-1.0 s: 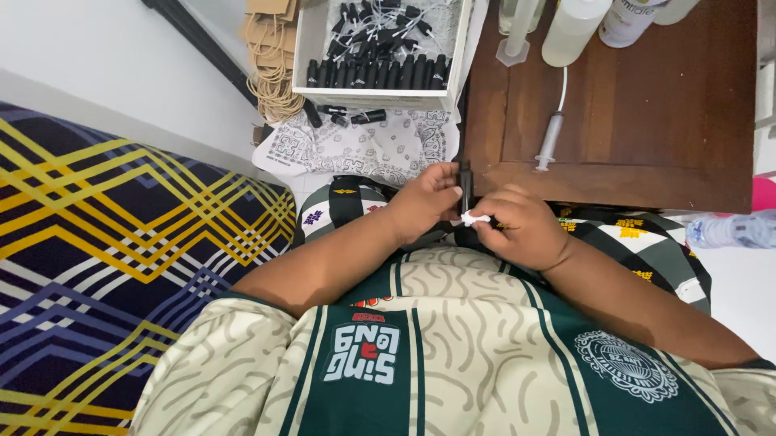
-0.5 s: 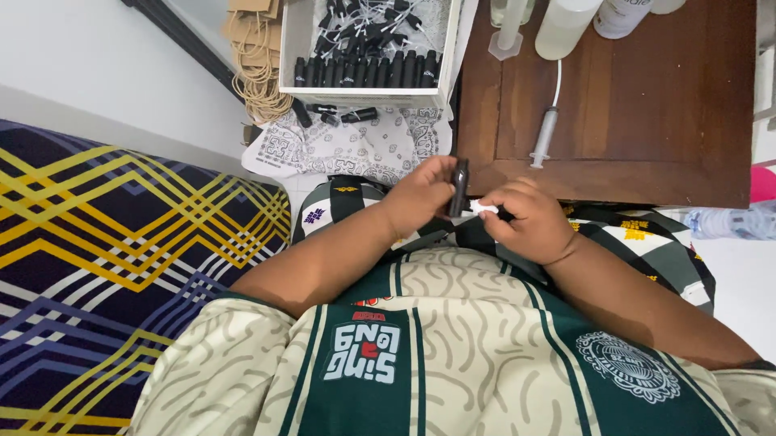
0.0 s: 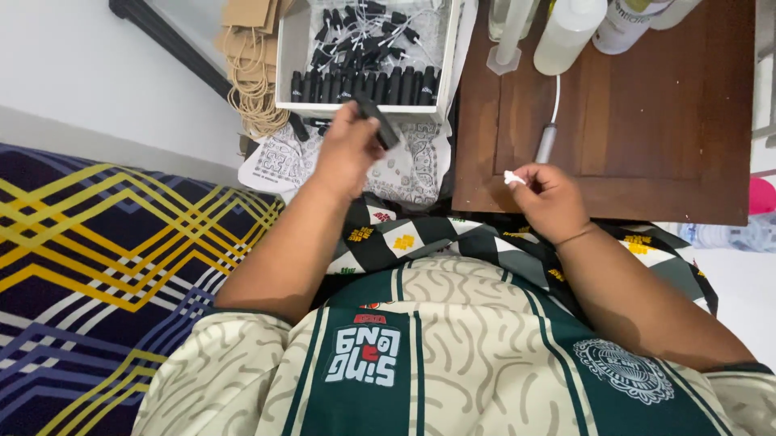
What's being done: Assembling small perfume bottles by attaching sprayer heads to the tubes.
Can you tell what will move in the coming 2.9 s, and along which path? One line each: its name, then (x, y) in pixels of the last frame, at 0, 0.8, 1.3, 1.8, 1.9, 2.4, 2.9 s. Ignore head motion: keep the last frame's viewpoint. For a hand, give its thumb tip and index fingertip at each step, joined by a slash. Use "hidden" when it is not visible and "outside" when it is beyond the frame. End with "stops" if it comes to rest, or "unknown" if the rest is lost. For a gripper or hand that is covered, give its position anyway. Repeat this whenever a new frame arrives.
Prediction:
black perfume bottle: (375, 121) (371, 90) (373, 90) hidden hidden hidden hidden
black perfume bottle: (360, 129) (360, 129) (360, 129) (360, 129) (360, 129) (363, 133) (384, 143)
small white tissue wad: (514, 178) (502, 179) (500, 181) (506, 183) (509, 182) (509, 191) (518, 193)
left hand: (376, 124)/(372, 103) (374, 95)/(367, 78) (387, 103)/(374, 95) (329, 99)/(331, 106) (336, 118)/(336, 133) (363, 150)/(358, 132) (382, 138)/(386, 137)
right hand: (512, 184)/(515, 176) (502, 187)/(504, 177) (501, 184)/(501, 177) (507, 189)/(507, 179) (509, 187)/(509, 178) (510, 198)/(510, 189) (517, 201)/(518, 192)

